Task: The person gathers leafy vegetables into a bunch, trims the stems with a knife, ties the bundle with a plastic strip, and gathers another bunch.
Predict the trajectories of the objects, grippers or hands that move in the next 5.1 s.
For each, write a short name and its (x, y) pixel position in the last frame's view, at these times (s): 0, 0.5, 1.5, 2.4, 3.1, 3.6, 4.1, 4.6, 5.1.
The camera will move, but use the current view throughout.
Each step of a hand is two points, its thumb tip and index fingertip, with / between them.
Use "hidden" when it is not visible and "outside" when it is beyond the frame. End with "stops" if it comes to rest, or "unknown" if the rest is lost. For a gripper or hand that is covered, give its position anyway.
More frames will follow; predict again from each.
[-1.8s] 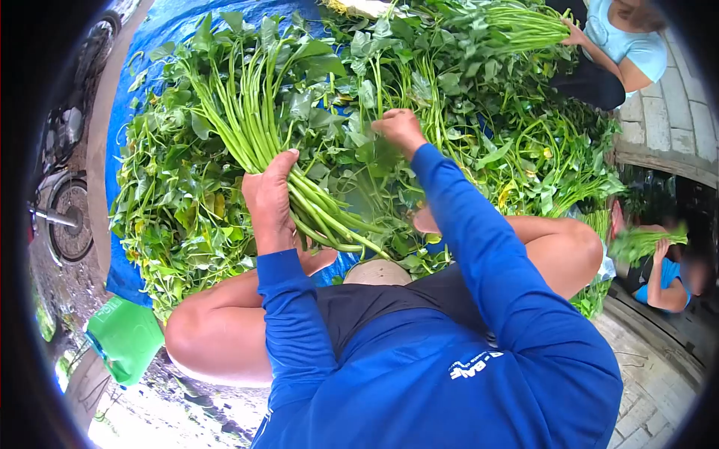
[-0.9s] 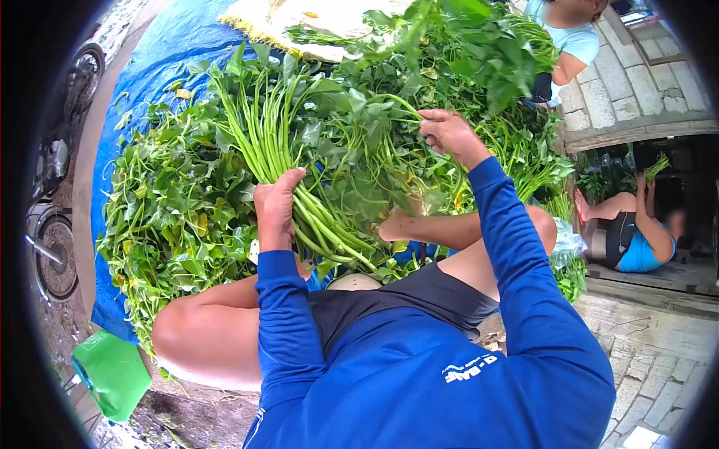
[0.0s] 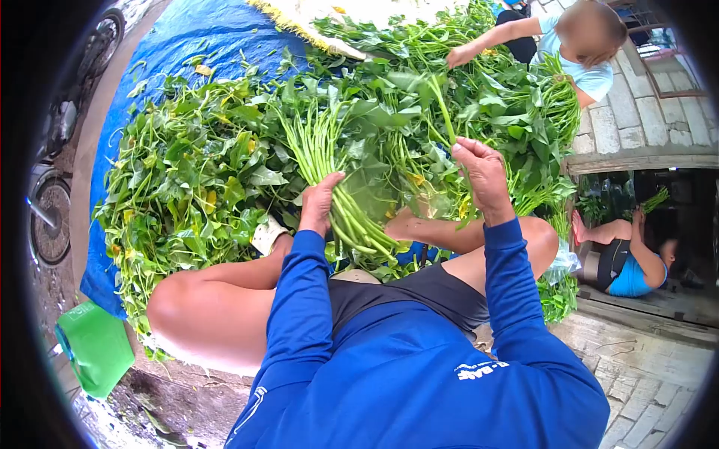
bunch of water spinach: (320, 168) (336, 176) (324, 163) (254, 140) (267, 142) (307, 144) (271, 141) (273, 127) (270, 133)
water spinach stalk: (443, 110) (357, 170) hidden hidden hidden hidden hidden hidden hidden
water spinach stalk: hidden hidden hidden (330, 157) (400, 118) (332, 135) hidden hidden hidden
water spinach stalk: hidden hidden hidden hidden hidden hidden hidden (367, 141) (361, 154)
left hand: (341, 174)/(342, 178) (352, 180)/(355, 183) (344, 175)/(344, 177) (282, 144)/(277, 145) (295, 144)/(293, 148) (332, 153)/(330, 150) (301, 143)/(296, 144) (300, 127)/(292, 128) (296, 134)/(289, 134)
right hand: (454, 148)/(453, 140) (365, 183)/(365, 184) (390, 237)/(394, 238) (338, 187)/(344, 185) (410, 136)/(403, 133) (352, 174)/(349, 177) (367, 222)/(368, 217) (355, 164)/(357, 168) (337, 182)/(341, 187)

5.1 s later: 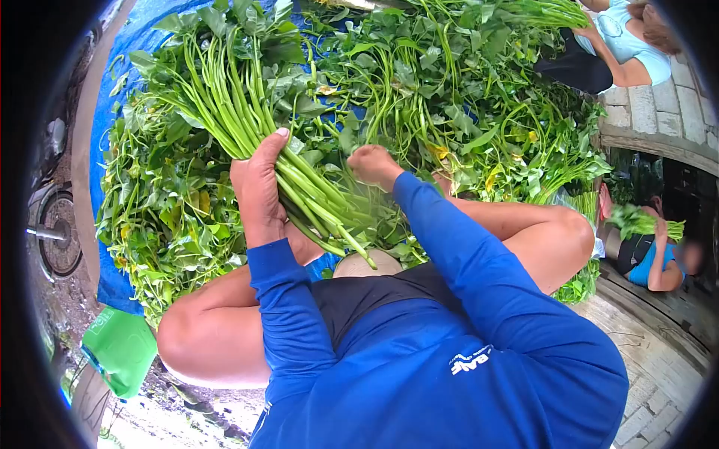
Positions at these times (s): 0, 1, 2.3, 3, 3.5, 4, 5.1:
bunch of water spinach: (247, 132) (245, 134) (295, 133) (336, 159) (334, 159) (334, 156) (332, 162)
water spinach stalk: (374, 123) (382, 127) (451, 67) (373, 151) hidden hidden hidden
water spinach stalk: hidden hidden hidden hidden hidden (416, 132) (354, 129)
left hand: (280, 130)/(274, 127) (278, 130)/(278, 133) (336, 149)/(338, 143) (362, 177)/(359, 173) (358, 177)/(355, 169) stops
right hand: (346, 157)/(352, 162) (374, 160)/(370, 155) (464, 114)/(458, 109) (381, 171)/(381, 170) (379, 146)/(383, 133) (416, 114)/(422, 109) (354, 142)/(354, 138)

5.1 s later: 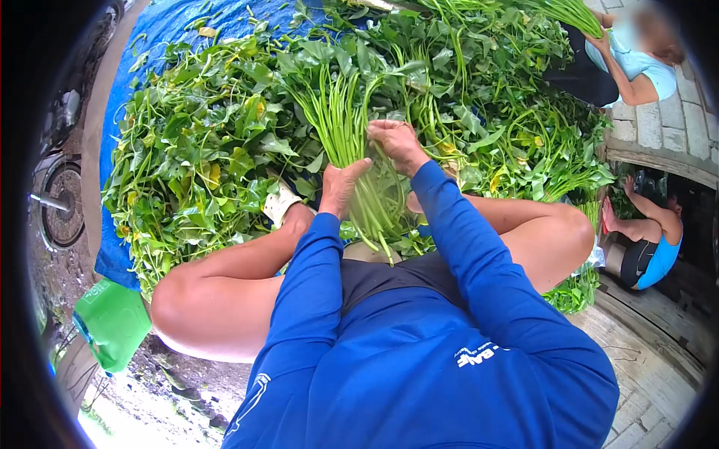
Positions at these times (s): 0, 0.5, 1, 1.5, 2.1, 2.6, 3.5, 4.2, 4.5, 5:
bunch of water spinach: (343, 146) (344, 146) (333, 148) (327, 134) (296, 121) (284, 115) (320, 124) (344, 138) (343, 128) outside
water spinach stalk: hidden hidden hidden hidden (407, 104) (409, 91) (488, 87) (371, 140) hidden hidden
left hand: (367, 160)/(363, 151) (367, 159)/(368, 160) (358, 159)/(359, 157) (350, 145)/(351, 148) (321, 127)/(323, 129) (310, 124)/(313, 127) (352, 138)/(350, 131) (373, 155)/(367, 141) (369, 146)/(367, 142) (268, 55)/(250, 12)
right hand: (365, 129)/(365, 127) (364, 131)/(364, 128) (347, 143)/(344, 134) (386, 190)/(387, 196) (376, 196)/(389, 212) (410, 110)/(413, 108) (490, 79)/(504, 71) (366, 142)/(364, 138) (374, 196)/(393, 159) (439, 235)/(437, 187)

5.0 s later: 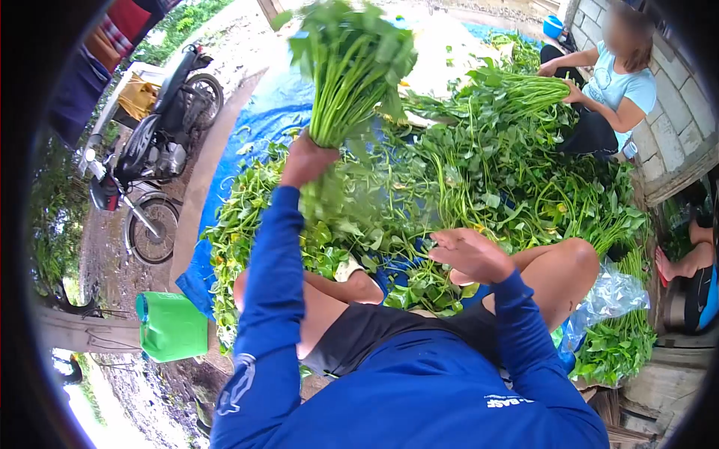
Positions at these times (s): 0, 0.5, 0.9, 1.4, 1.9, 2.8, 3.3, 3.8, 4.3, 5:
bunch of water spinach: (334, 118) (350, 118) (414, 105) (478, 192) (430, 238) (421, 255) (410, 255) (407, 259) (407, 259) (440, 261)
left hand: (337, 153)/(328, 131) (295, 133)/(303, 110) (359, 105)/(369, 86) (422, 174)/(426, 163) (405, 244)/(416, 220) (409, 273)/(407, 245) (395, 266)/(390, 249) (323, 214)/(323, 220) (235, 228)/(219, 229) (436, 219)/(443, 237)
right hand: (434, 252)/(439, 231) outside/(461, 428) (469, 207)/(469, 197) (443, 150)/(460, 163) (430, 231)/(435, 217) (436, 294)/(433, 267) (430, 271)/(420, 256) (418, 261)/(411, 250) (417, 259)/(410, 249) (445, 256)/(449, 241)

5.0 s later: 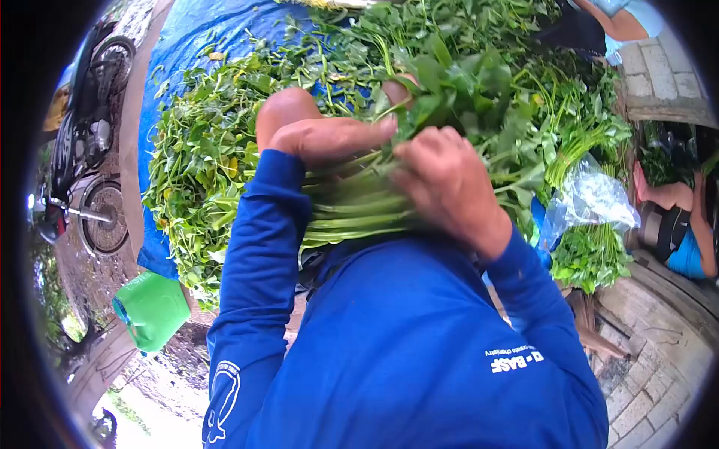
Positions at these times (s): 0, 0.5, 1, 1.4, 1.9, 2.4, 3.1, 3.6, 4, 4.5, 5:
bunch of water spinach: (393, 180) (394, 188) (403, 202) (439, 190) (431, 176) (406, 145) (385, 169) (378, 166) (387, 182) (398, 189) (408, 174)
left hand: (381, 123)/(394, 144) (404, 164)/(386, 172) (379, 183)/(396, 183) (389, 187)/(389, 192) (364, 178)/(376, 179) (346, 134)/(330, 125) (359, 135)/(328, 125) (360, 146)/(368, 115) (364, 150)/(404, 116) (373, 181)/(385, 119) (364, 180)/(372, 143)
right hand: (399, 175)/(403, 155) (423, 231)/(410, 190) (423, 229)/(424, 210) (417, 235)/(423, 229) (403, 230)/(409, 213) (381, 195)/(379, 170) (375, 205)/(368, 190) (371, 217)/(367, 199) (366, 111)/(340, 69) (406, 176)/(400, 136) (439, 157)/(416, 127)

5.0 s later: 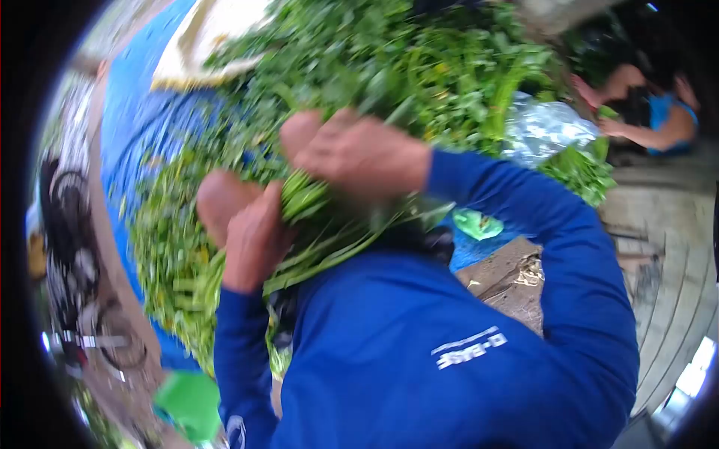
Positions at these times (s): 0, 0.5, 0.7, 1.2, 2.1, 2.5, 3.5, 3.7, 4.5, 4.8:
bunch of water spinach: (320, 202) (320, 216) (332, 216) (313, 241) (259, 227) (263, 241) hidden (224, 302) (328, 250) (306, 239)
left hand: (290, 224)/(279, 191) (306, 254)/(293, 209) (316, 272)/(312, 232) (303, 276)/(302, 241) (219, 258)/(206, 233) (226, 262)/(201, 242) unknown
right hand: (339, 174)/(306, 160) (368, 175)/(335, 167) (406, 169)/(377, 152) (258, 224)/(245, 187) (270, 248)/(244, 224) (274, 247)/(251, 224) unknown

